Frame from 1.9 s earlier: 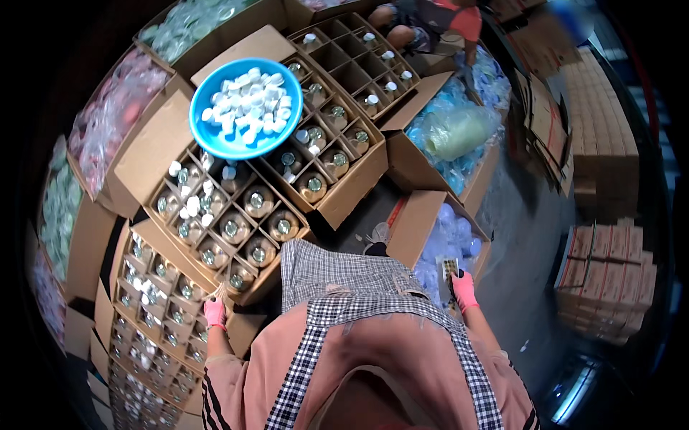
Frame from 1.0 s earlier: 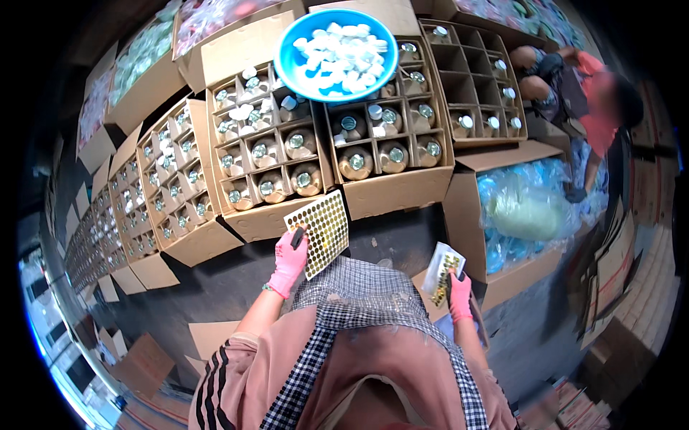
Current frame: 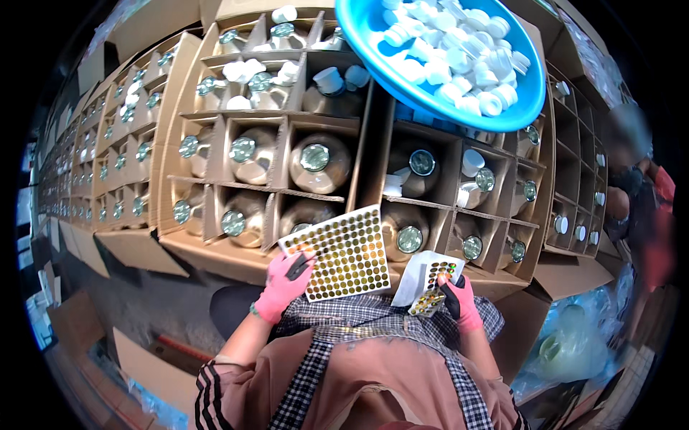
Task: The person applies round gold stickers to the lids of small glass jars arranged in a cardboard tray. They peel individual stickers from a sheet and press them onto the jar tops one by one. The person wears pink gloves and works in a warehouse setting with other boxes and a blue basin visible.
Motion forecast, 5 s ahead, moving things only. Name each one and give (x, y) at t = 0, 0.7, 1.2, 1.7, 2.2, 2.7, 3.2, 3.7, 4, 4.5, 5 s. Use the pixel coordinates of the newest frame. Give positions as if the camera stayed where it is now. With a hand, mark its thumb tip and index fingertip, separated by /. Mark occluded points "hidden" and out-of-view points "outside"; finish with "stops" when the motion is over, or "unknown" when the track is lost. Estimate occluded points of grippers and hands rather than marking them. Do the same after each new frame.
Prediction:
full sheet of gold stickers: (339, 256) (272, 177) stops
partly used gold sticker sheet: (428, 281) (422, 286) (386, 265) (383, 267) (378, 272) (386, 293) (386, 314) (387, 311) (389, 314) (387, 303) (390, 301)
left hand: (311, 265)/(309, 255) (235, 242)/(210, 225) (359, 246)/(361, 235) (339, 244)/(336, 218) (341, 240)/(337, 216) (366, 294)/(370, 286) (371, 309)/(370, 298) (375, 303)/(370, 294) (378, 299)/(375, 295) (382, 282)/(376, 273) (385, 282)/(377, 273)
right hand: (438, 278)/(434, 276) (434, 290)/(430, 279) (412, 292)/(423, 274) (439, 271)/(432, 268) (412, 291)/(424, 286) (399, 301)/(401, 294) (404, 314)/(408, 308) (408, 305)/(410, 301) (412, 303)/(412, 300) (516, 261)/(519, 257) (518, 253)/(523, 246)

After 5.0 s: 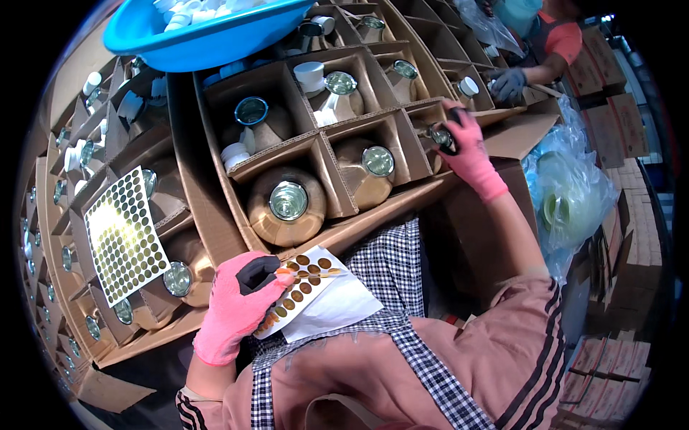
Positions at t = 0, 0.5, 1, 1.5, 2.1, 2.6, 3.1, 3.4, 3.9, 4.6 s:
partly used gold sticker sheet: (315, 295) (313, 300) (308, 304) (310, 281) (303, 292) (276, 298) (313, 283) (335, 224) (357, 161) (364, 157)
left hand: (287, 274)/(277, 271) (295, 283)/(287, 276) (294, 279)/(287, 273) (294, 260)/(279, 254) (295, 265)/(291, 265) (261, 271)/(254, 256) (282, 248)/(278, 245) (296, 197)/(288, 197) (334, 130)/(325, 138) (341, 126)/(333, 131)
right hand: (440, 140)/(440, 128) (329, 271)/(331, 254) (345, 289)/(329, 279) (404, 85)/(396, 79) (311, 254)/(308, 224) (277, 270)/(272, 253) (321, 252)/(308, 243) (388, 26)/(389, 19) (365, 35)/(360, 31) (371, 92)/(363, 67)

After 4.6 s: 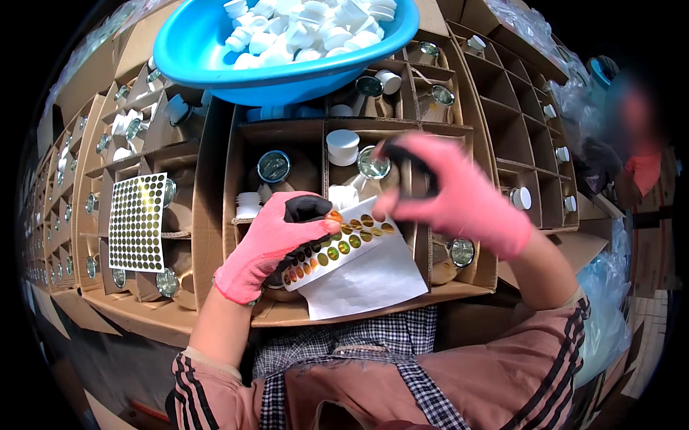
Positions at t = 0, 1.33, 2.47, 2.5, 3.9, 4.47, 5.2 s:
partly used gold sticker sheet: (353, 261) (347, 245) (346, 244) (343, 244) (348, 246) (348, 231) (344, 227)
blue basin of white caps: (285, 38) (285, 38) (259, 31) (243, 33) (150, 64) stops
left hand: (339, 224)/(335, 222) (329, 230)/(320, 227) (336, 218)/(332, 220) (335, 219)/(332, 220) (332, 219)/(330, 207) (333, 212)/(328, 208) (332, 208)/(327, 206)
right hand: (380, 198)/(385, 162) (418, 56)/(419, 47) (327, 31)/(316, 37) (312, 33)/(301, 39) (359, 197)/(359, 190) (374, 45)/(377, 37) (369, 38)/(361, 30)

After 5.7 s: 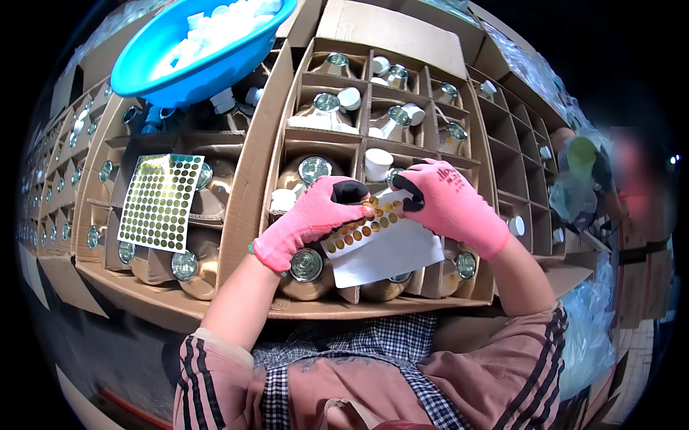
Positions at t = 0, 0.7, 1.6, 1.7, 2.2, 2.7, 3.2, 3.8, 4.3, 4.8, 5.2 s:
partly used gold sticker sheet: (380, 240) (329, 297) (343, 273) (344, 273) (334, 272) (333, 279) (336, 277) (345, 284) (347, 336) (351, 331) (351, 330)
left hand: (370, 214)/(367, 205) (336, 276)/(330, 271) (333, 248)/(329, 250) (334, 248)/(330, 250) (327, 244)/(328, 242) (329, 263)/(328, 250) (327, 262)/(328, 250) (330, 274)/(327, 266) (325, 322)/(330, 310) (324, 313)/(329, 300) (327, 314)/(328, 303)
right hand: (400, 213)/(406, 191) (380, 282)/(373, 270) (405, 126)/(396, 122) (408, 126)/(399, 120) (356, 247)/(355, 220) (360, 264)/(363, 248) (356, 265)/(358, 257) (393, 243)/(392, 231) (407, 201)/(405, 191) (407, 194)/(407, 179) (405, 204)/(405, 198)

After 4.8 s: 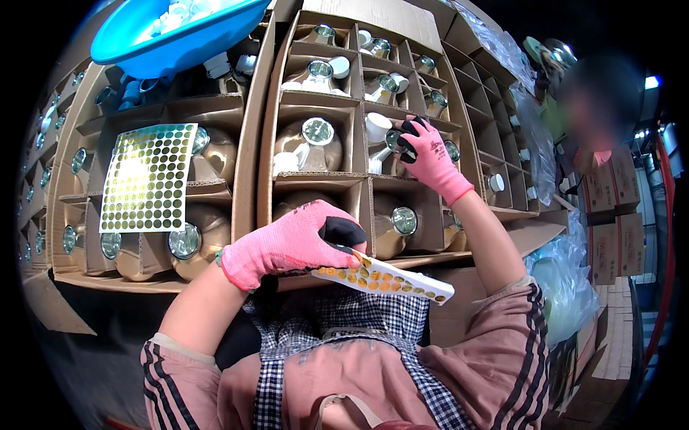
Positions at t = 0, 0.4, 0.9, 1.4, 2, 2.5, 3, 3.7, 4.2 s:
partly used gold sticker sheet: (385, 282) (385, 280) (386, 284) (372, 244) (355, 230) (352, 229) (348, 219) (349, 234) (351, 232)
left hand: (356, 267)/(355, 255) (360, 268)/(356, 258) (360, 276)/(357, 262) (352, 239)/(348, 229) (341, 227)/(335, 207) (339, 223)/(335, 201) (340, 227)/(335, 207) (340, 224)/(334, 211) (346, 234)/(341, 215)
right hand: (400, 155)/(401, 141) (402, 164)/(401, 158) (401, 162)/(397, 158) (419, 210)/(417, 167) (385, 236)/(387, 207) (380, 227)/(389, 211) (385, 230)/(393, 217) (377, 231)/(374, 215) (373, 239)/(384, 229)

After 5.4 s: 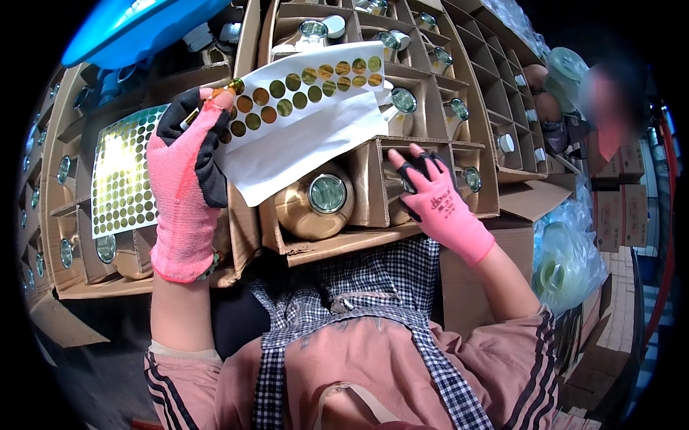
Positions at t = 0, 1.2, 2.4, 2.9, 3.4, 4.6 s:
partly used gold sticker sheet: (301, 114) (316, 235) (231, 133) (235, 135) (249, 141) (305, 202)
left hand: (221, 100)/(217, 91) (302, 230)/(301, 212) (174, 134)/(172, 125) (177, 134)/(175, 127) (186, 134)/(183, 125) (281, 198)/(283, 187)
right hand: (413, 208)/(416, 207) (356, 230)/(350, 214) (327, 225)/(330, 220) (328, 226)/(326, 220) (332, 224)/(324, 212) (341, 190)/(349, 172)

